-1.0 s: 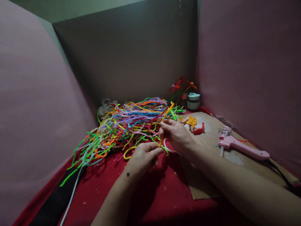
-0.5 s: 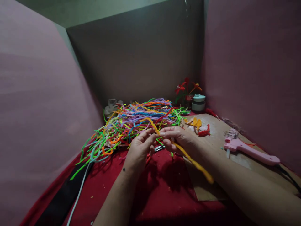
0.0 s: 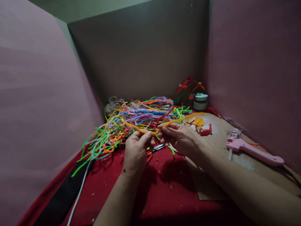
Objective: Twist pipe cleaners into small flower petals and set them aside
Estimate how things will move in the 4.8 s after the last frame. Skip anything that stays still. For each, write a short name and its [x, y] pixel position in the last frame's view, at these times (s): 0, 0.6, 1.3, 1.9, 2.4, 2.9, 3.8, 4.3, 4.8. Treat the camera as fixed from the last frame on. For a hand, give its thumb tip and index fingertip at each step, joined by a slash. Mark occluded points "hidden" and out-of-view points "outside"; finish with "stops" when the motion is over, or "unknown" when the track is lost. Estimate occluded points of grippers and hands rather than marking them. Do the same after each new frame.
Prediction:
orange pipe cleaner: [159, 129] [161, 127] [157, 122] [153, 123] [152, 123] [153, 125] [158, 124] [158, 126] [156, 127]
left hand: [152, 131]/[152, 134] [162, 129]/[159, 130] [163, 124]/[162, 126] [159, 125]/[159, 127] [161, 127]/[158, 129] [158, 123]/[151, 129] [161, 127]/[158, 134] [162, 128]/[159, 133] [159, 135]/[159, 137]
right hand: [165, 128]/[161, 128] [163, 129]/[160, 131] [161, 129]/[164, 138] [161, 132]/[159, 137] [159, 133]/[160, 139] [159, 135]/[160, 139] [161, 132]/[162, 138] [161, 132]/[163, 136] [164, 139]/[164, 141]

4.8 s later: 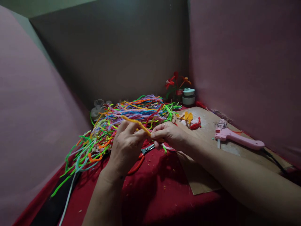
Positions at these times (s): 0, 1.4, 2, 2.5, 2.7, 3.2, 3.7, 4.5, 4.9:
orange pipe cleaner: [143, 127] [147, 127] [148, 130] [148, 132] [148, 134] [150, 138] [152, 145] [156, 130] [157, 133]
left hand: [147, 136]/[148, 138] [149, 136]/[146, 143] [147, 132]/[147, 135] [145, 134]/[145, 140] [146, 134]/[145, 140] [148, 133]/[148, 137] [149, 134]/[150, 136] [155, 136]/[157, 139] [159, 142]/[156, 149]
right hand: [152, 139]/[153, 142] [151, 140]/[152, 146] [149, 135]/[151, 139] [152, 132]/[148, 130] [149, 136]/[150, 140] [149, 138]/[151, 142] [149, 142]/[150, 147] [151, 129]/[153, 128] [155, 126]/[157, 126]

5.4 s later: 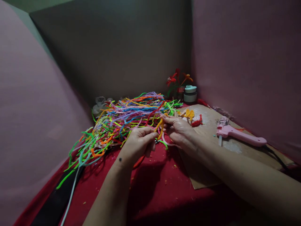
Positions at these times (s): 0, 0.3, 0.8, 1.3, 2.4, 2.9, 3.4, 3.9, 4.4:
left hand: [158, 134]/[156, 142] [157, 136]/[154, 142] [163, 131]/[164, 136] [164, 140]/[163, 146] [165, 134]/[162, 141] [163, 129]/[160, 134] [158, 134]/[157, 136] [159, 131]/[158, 133] [158, 133]/[163, 129]

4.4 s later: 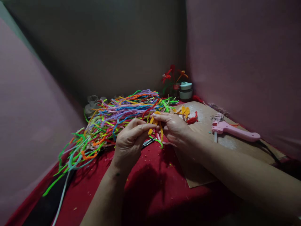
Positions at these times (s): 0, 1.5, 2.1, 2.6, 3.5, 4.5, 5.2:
orange pipe cleaner: [153, 123] [150, 123] [149, 124] [148, 124] [151, 127] [142, 119] [144, 120]
left hand: [151, 132]/[157, 128] [151, 131]/[145, 119] [150, 132]/[146, 120] [152, 131]/[145, 112] [156, 136]/[158, 133] [144, 129]/[144, 130] [146, 130]/[147, 125]
right hand: [152, 116]/[156, 117] [148, 126]/[151, 126] [146, 128]/[149, 128] [147, 119]/[150, 125] [148, 119]/[152, 126] [149, 117]/[152, 120] [144, 127]/[146, 130]

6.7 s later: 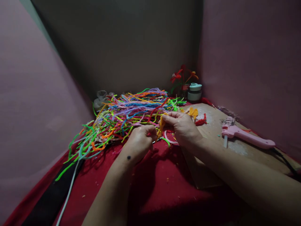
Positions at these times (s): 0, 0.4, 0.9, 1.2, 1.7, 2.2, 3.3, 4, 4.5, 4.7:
orange pipe cleaner: [161, 124] [161, 124] [153, 125] [154, 127] [153, 130] [153, 129] [150, 131] [153, 130] stops
left hand: [155, 139]/[157, 141] [155, 126]/[156, 125] [153, 120]/[151, 123] [153, 124]/[155, 128] [151, 123]/[152, 127] [151, 122]/[152, 126] [151, 123]/[150, 127] [155, 124]/[153, 129] [155, 127]/[153, 132] [155, 128]/[154, 132]
right hand: [161, 114]/[165, 119] [159, 117]/[159, 117] [151, 127]/[152, 134] [154, 130]/[154, 137] [154, 129]/[153, 136] [153, 129]/[155, 136] [150, 131]/[152, 139] [155, 131]/[154, 134] stops

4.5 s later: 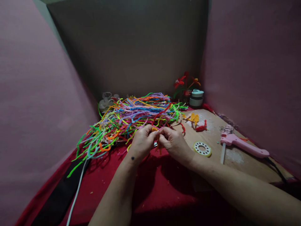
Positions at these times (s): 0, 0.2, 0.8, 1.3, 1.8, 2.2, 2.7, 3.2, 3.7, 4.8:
orange pipe cleaner: [157, 134] [158, 134] [158, 136] [158, 139] [157, 141] [158, 142] [162, 127] [165, 126] [168, 123] [165, 119]
left hand: [159, 133]/[157, 137] [159, 133]/[158, 137] [160, 131]/[159, 133] [158, 130]/[156, 133] [159, 132]/[159, 135] [158, 130]/[159, 135] [163, 139]/[160, 143] [151, 128]/[151, 132] [168, 131]/[167, 136] [162, 127]/[160, 123]
right hand: [161, 136]/[157, 138] [159, 136]/[159, 138] [157, 139]/[159, 145] [156, 141]/[159, 145] [155, 141]/[161, 146] [156, 141]/[162, 145] [160, 128]/[164, 134] [163, 125]/[167, 131] [165, 123]/[168, 125] [164, 120]/[169, 126]

